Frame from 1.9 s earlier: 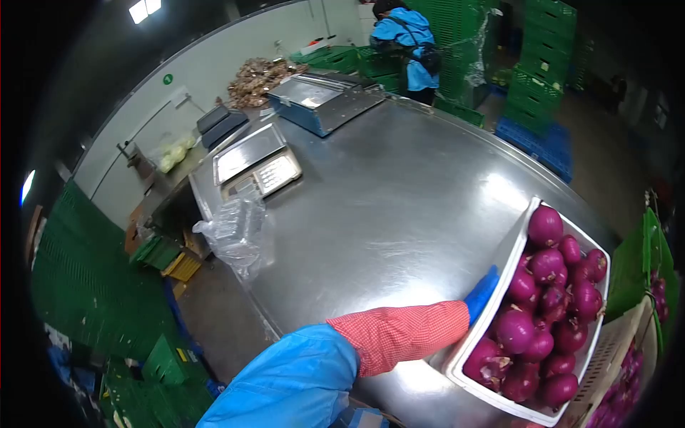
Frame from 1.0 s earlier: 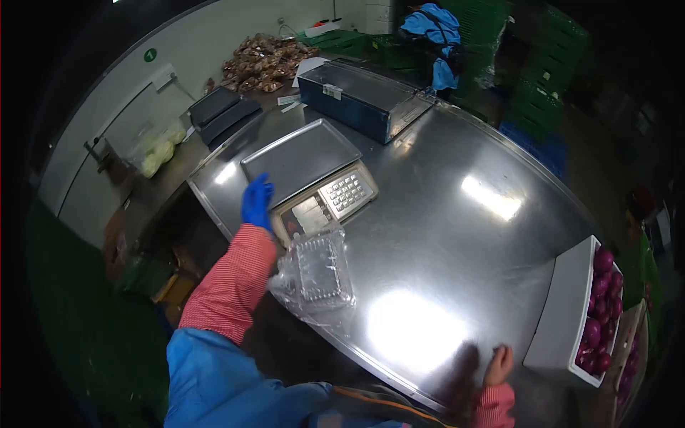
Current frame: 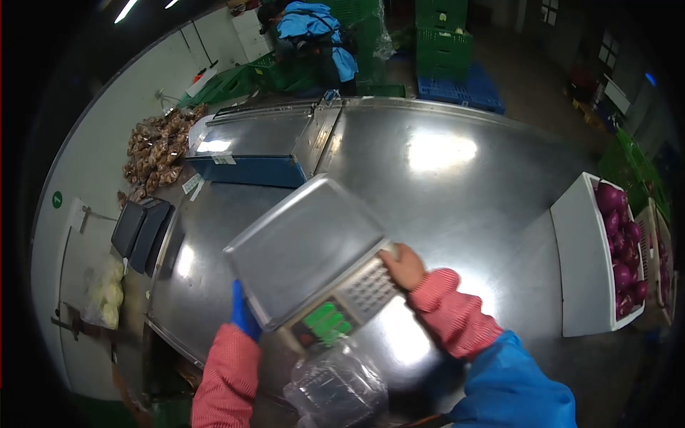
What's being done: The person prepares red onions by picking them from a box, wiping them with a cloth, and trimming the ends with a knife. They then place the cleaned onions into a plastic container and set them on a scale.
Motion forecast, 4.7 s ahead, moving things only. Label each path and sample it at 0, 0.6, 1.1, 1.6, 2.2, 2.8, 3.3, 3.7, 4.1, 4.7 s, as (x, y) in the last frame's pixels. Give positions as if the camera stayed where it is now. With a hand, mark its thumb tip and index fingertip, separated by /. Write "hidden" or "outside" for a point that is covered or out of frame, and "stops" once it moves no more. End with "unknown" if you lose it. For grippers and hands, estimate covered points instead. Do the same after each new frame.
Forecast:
digital weighing scale: (319, 265) (488, 237) stops
stack of clear plastic trays: (340, 387) (340, 387) (340, 387) (340, 387) (340, 387) (340, 387) (340, 387) (358, 385) (377, 383) (447, 406)
clear plastic bag: (335, 392) (335, 392) (335, 392) (335, 392) (335, 392) (335, 392) (335, 392) (361, 389) (371, 377) (438, 403)
curved knife with pale handle: hidden hidden hidden hidden hidden hidden outside outside (451, 419) (500, 385)
left hand: (238, 280)/(264, 276) (454, 322)/(445, 290) outside (460, 427)/(455, 427) outside (411, 359)/(399, 357) outside outside/(351, 426) (391, 413)/(378, 408) outside
right hand: (379, 251)/(387, 254) (536, 340)/(539, 334) outside outside outside outside outside outside outside/(451, 424) (495, 397)/(498, 394)

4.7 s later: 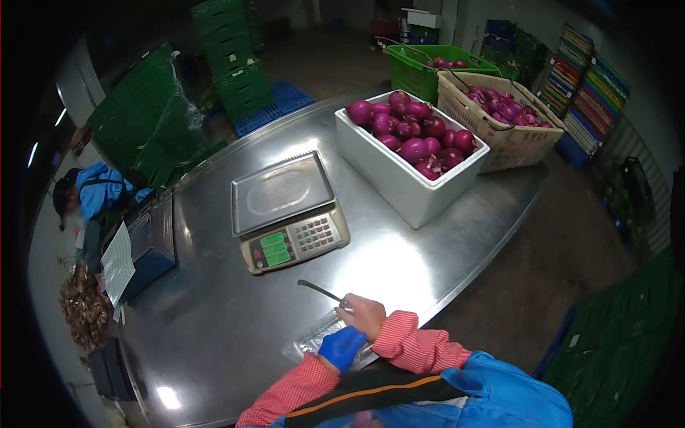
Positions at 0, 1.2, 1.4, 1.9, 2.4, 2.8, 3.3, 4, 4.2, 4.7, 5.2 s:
stack of clear plastic trays: (326, 340) (378, 330) (374, 316) (349, 290) (337, 289) (345, 302) (353, 312) (292, 296) (287, 299) (296, 295) (296, 300)
clear plastic bag: (321, 342) (388, 327) (384, 314) (350, 303) (346, 295) (351, 295) (368, 308) (331, 314) (330, 327) (319, 332) (371, 304)
curved knife with pale handle: (336, 299) (365, 307) (378, 281) (389, 259) (363, 252) (352, 270) (360, 275) (442, 237) (420, 258) (333, 279) (324, 282)
left hand: (363, 338)/(358, 340) (353, 301)/(347, 301) (349, 315)/(345, 300) (311, 351)/(313, 345) (342, 303)/(326, 276) (336, 292)/(342, 292) (372, 300)/(369, 306) (261, 323)/(272, 318) (283, 336)/(291, 338) (286, 292)/(264, 282) (268, 305)/(262, 292)
right hand: (339, 309)/(347, 306) (380, 304)/(383, 297) (392, 281)/(396, 275) (396, 264)/(403, 262) (355, 269)/(359, 272) (358, 286)/(362, 273) (370, 280)/(377, 275) (442, 241)/(445, 238) (417, 258)/(423, 257) (326, 284)/(329, 299) (317, 287)/(319, 302)

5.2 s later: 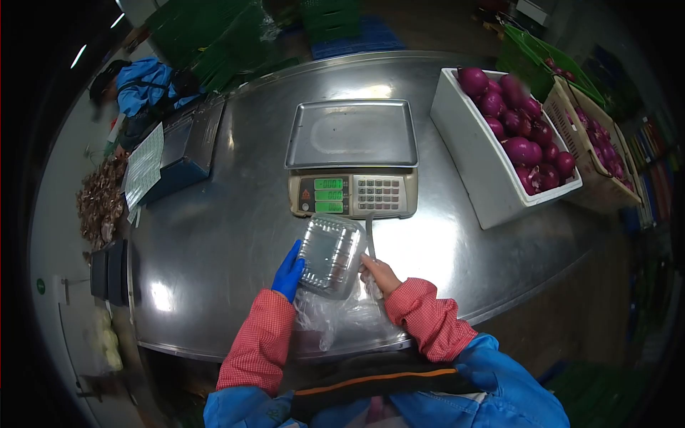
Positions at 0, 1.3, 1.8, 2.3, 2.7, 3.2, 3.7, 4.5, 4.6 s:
stack of clear plastic trays: (331, 256) (362, 277) (362, 271) (333, 236) (333, 235) (334, 236) (334, 236) (332, 244) (327, 242)
clear plastic bag: (334, 312) (334, 312) (334, 312) (432, 296) (431, 293) (520, 255) (540, 256) stops
curved knife with pale handle: (371, 251) (392, 221) (403, 224) (444, 284) (435, 286) (528, 272) (441, 301) (411, 272) (398, 274)
left hand: (302, 260)/(298, 242) (345, 306)/(350, 286) (354, 306)/(348, 297) (344, 273)/(339, 263) (343, 272)/(333, 264) (347, 274)/(336, 266) (353, 270)/(344, 260) (314, 265)/(287, 253) (304, 267)/(283, 258)
right hand: (362, 256)/(357, 270) (400, 225)/(390, 201) (406, 229)/(405, 208) (440, 295)/(443, 290) (430, 297)/(439, 286) (524, 273)/(532, 264) (435, 300)/(440, 294) (419, 274)/(420, 265) (405, 267)/(402, 259)

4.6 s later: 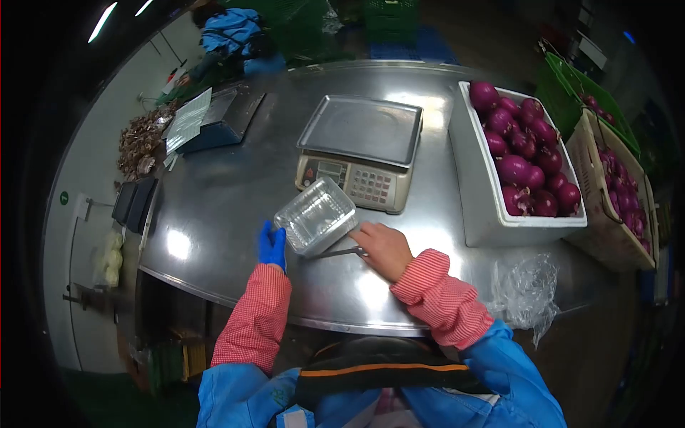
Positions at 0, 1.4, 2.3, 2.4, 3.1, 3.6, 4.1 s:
stack of clear plastic trays: (317, 217) (351, 228) (374, 236) stops
curved knife with pale handle: (351, 251) (352, 248) (424, 301) (452, 298) (509, 294) (504, 285) (497, 295)
single clear plastic tray: hidden (359, 226) (433, 262) stops
red onion: (514, 170) (514, 170) (514, 170) (514, 170) (530, 160) (471, 263) (478, 283)
left hand: (286, 229)/(273, 218) (307, 220)/(316, 224) (411, 189)/(425, 164) (486, 187)/(526, 167) (539, 149)/(535, 143) (473, 270)/(477, 247) (483, 287)/(486, 261)
right hand: (360, 248)/(358, 239) (358, 254)/(365, 249) (435, 296)/(443, 300) (447, 298)/(456, 305) (503, 301)/(498, 291) (500, 292)/(494, 283) (503, 303)/(508, 299)

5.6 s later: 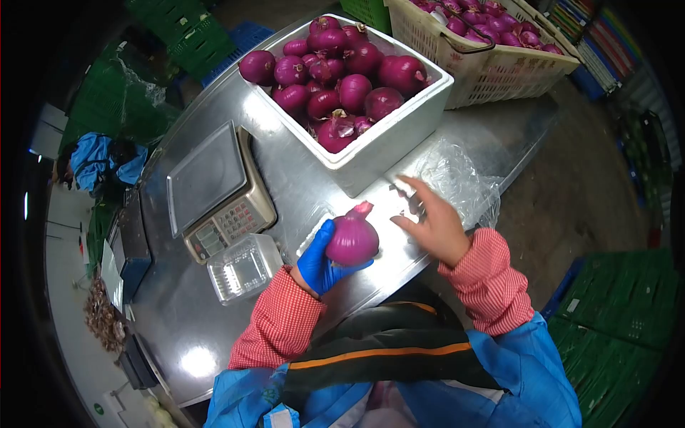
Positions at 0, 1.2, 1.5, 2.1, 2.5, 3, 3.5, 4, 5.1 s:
curved knife with pale handle: (412, 201) (399, 239) (416, 233) (428, 228) (418, 207) (424, 214) (415, 204) (464, 208) (441, 216)
red onion: (351, 240) (373, 240) (383, 243) (395, 231) (391, 230) (322, 238) (317, 242) stops
red onion: (405, 75) (405, 75) (405, 75) (405, 75) (405, 75) (405, 75) (405, 75) (405, 69) (382, 222)
left hand: (330, 221)/(356, 217) (359, 250)/(380, 214) (369, 255)/(391, 214) (403, 260)/(373, 193) (402, 261)/(373, 194) (337, 259)/(313, 204) (345, 156)/(346, 105) (416, 91)/(411, 48) (406, 247)/(384, 192)
right hand: (392, 221)/(401, 180) (419, 236)/(417, 229) (432, 231)/(430, 222) (415, 239)/(418, 233) (412, 234)/(416, 221) (416, 245)/(416, 247) (406, 225)/(407, 226) (452, 223)/(449, 227) (444, 223)/(445, 207)

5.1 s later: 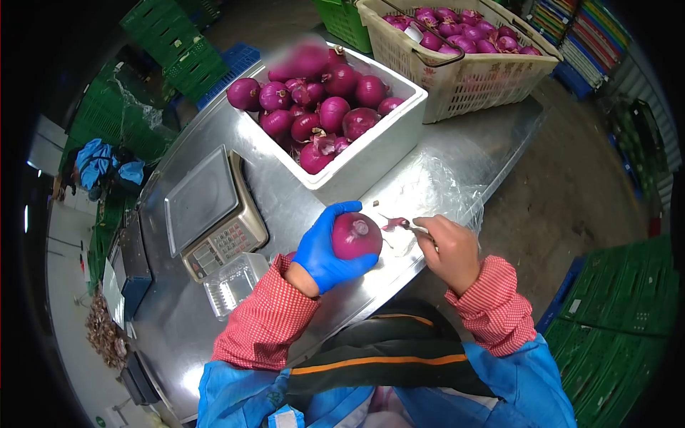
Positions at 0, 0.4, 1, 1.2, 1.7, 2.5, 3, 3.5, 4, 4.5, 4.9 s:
curved knife with pale handle: (414, 228) (408, 222) (382, 237) (418, 212) (395, 211) (329, 244) (342, 241) (356, 250) (293, 295) (239, 313) (241, 314)
single clear plastic tray: (308, 259) (308, 259) (308, 259) (308, 259) (308, 259) (308, 259) (308, 259) (328, 284) (251, 347) (192, 319) (180, 315)
red onion: (298, 257) (298, 257) (298, 257) (298, 257) (298, 257) (313, 259) (329, 256) (344, 268) (263, 342) (192, 326) (181, 320)
red onion: (356, 236) (371, 230) (364, 240) (359, 252) (360, 236) (304, 276) (305, 270) (321, 288) (246, 355) (181, 312) (172, 310)
left hand: (378, 259)/(357, 208) (385, 269)/(361, 198) (367, 253)/(366, 211) (357, 269)/(364, 220) (380, 257)/(350, 204) (305, 284)/(284, 262) (315, 277)/(290, 248) (297, 292)/(295, 274) (228, 348)/(228, 344) (186, 339)/(174, 339) (164, 307)/(153, 301)
right hand: (418, 235)/(418, 219) (399, 223)/(388, 244) (403, 235)/(397, 221) (429, 220)/(425, 206) (383, 229)/(380, 220) (329, 256)/(337, 245) (347, 259)/(347, 254) (366, 267)/(362, 264) (296, 302)/(305, 301) (247, 307)/(245, 304) (249, 302)/(247, 300)

